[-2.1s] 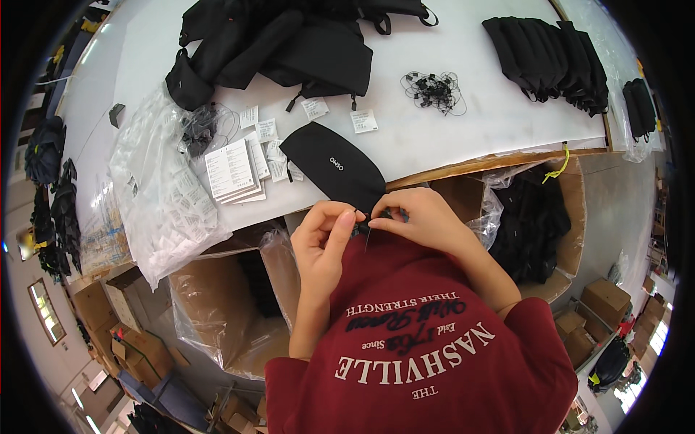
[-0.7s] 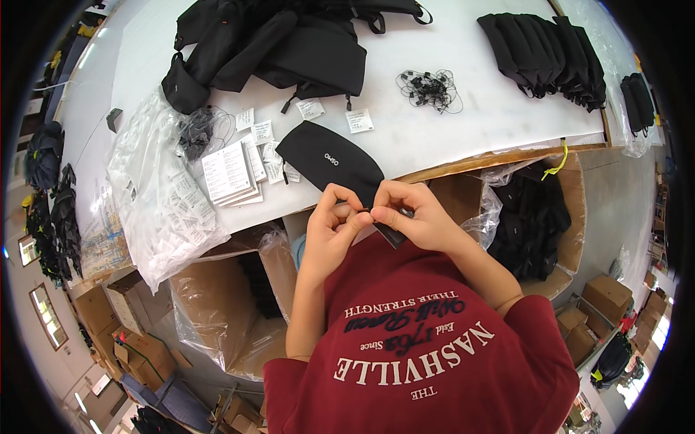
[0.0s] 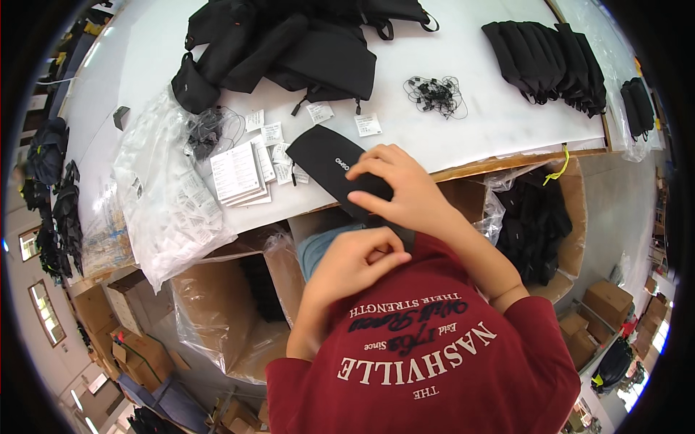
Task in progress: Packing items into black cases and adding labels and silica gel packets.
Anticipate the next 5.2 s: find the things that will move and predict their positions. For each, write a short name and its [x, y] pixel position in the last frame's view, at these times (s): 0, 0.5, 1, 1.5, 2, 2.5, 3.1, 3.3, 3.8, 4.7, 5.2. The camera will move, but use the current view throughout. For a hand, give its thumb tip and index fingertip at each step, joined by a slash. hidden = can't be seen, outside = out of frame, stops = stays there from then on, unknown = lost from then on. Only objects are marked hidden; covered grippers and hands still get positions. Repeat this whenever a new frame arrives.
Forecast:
black OSMO zip pouch: [337, 165] [343, 163] [340, 183] [342, 192] [352, 180] [353, 176] [356, 172] [355, 171] [355, 170] [348, 176] [336, 181]
black and white hang tag: [398, 223] [399, 216] hidden hidden hidden [409, 219] [483, 194] [486, 194] [445, 106] [433, 94] hidden
black tag string: hidden hidden hidden hidden hidden [413, 185] [447, 168] [449, 176] [432, 143] [430, 144] hidden
left hand: [403, 256]/[392, 252] [355, 206]/[350, 186] [343, 211]/[353, 192] [347, 221]/[353, 204] [360, 204]/[368, 189] [370, 200]/[367, 192] [371, 188]/[362, 185] [368, 186]/[358, 181] [371, 186]/[357, 182] [348, 197]/[347, 185] [351, 193]/[322, 176]
right hand: [358, 201]/[359, 177] [378, 171]/[367, 157] [386, 191]/[374, 179] [371, 183]/[361, 174] [415, 189]/[414, 158] [418, 225]/[414, 210] [490, 177]/[474, 171] [496, 199]/[479, 169] [451, 92]/[437, 107] [449, 87]/[445, 106] [345, 179]/[353, 170]

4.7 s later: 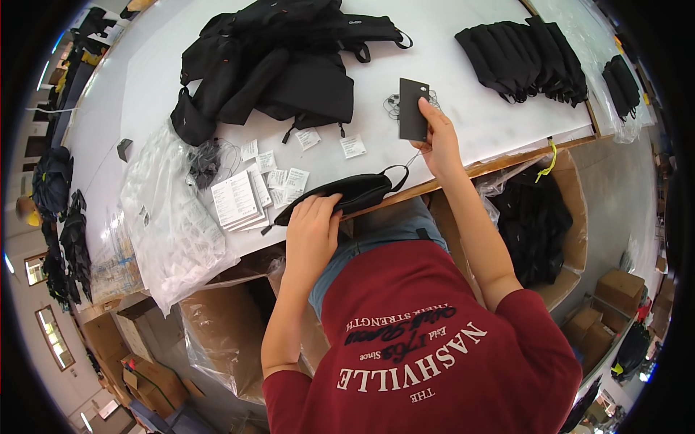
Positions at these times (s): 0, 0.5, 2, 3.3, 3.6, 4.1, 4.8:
black OSMO zip pouch: [339, 195] [328, 201] [328, 201] [307, 194] [299, 192] [346, 208] [298, 202]
left hand: [341, 215]/[339, 204] [343, 211]/[314, 197] [303, 179]/[287, 171] [311, 209]/[298, 188] [282, 195]/[291, 175] [347, 207]/[345, 195] [285, 187]/[301, 194]
right hand: [426, 101]/[424, 119] [336, 199]/[343, 189] [352, 207]/[366, 194] [339, 207]/[351, 193] [368, 153]/[362, 168] [363, 147]/[350, 130] [353, 252]/[349, 244]

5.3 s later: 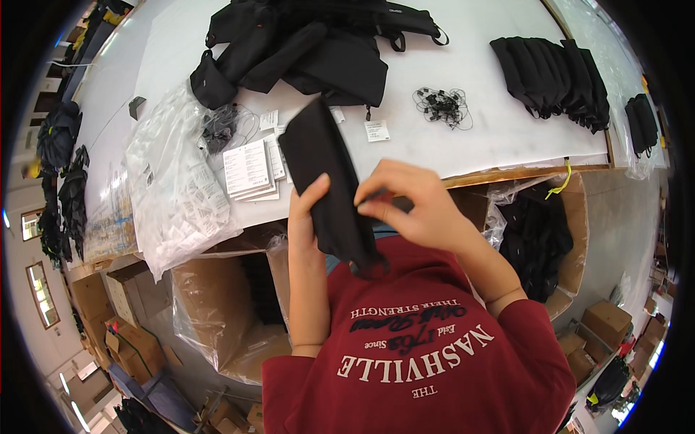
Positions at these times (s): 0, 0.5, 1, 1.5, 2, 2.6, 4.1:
black OSMO zip pouch: [329, 182] [324, 183] [320, 169] [352, 194] [403, 191] [585, 65] [568, 62]
black and white hang tag: [245, 168] [245, 168] [245, 168] [245, 168] [245, 168] [242, 171] [265, 174]
tangle of black tag strings: [442, 106] [442, 106] [442, 106] [442, 106] [442, 106] [442, 106] [461, 95]
left hand: [321, 177]/[333, 164] [308, 165]/[329, 169] [312, 168]/[316, 154] [324, 216]/[312, 180] [328, 207]/[326, 176] [228, 176]/[206, 171] [280, 177]/[259, 160]
right hand: [371, 208]/[368, 199] [359, 227]/[361, 216] [370, 224]/[338, 201] [401, 191]/[388, 157] [440, 191]/[434, 174] [572, 80]/[579, 70] [503, 36]/[497, 39]

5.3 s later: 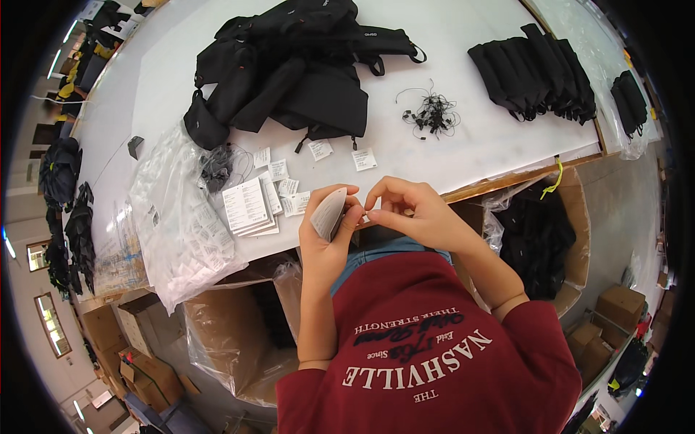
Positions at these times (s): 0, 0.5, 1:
black and white hang tag: [328, 214] [342, 212] [352, 209]
black tag string: [366, 214] [364, 197] [367, 194]
right hand: [373, 219]/[375, 219] [374, 200]/[377, 196] [376, 201]/[378, 193]

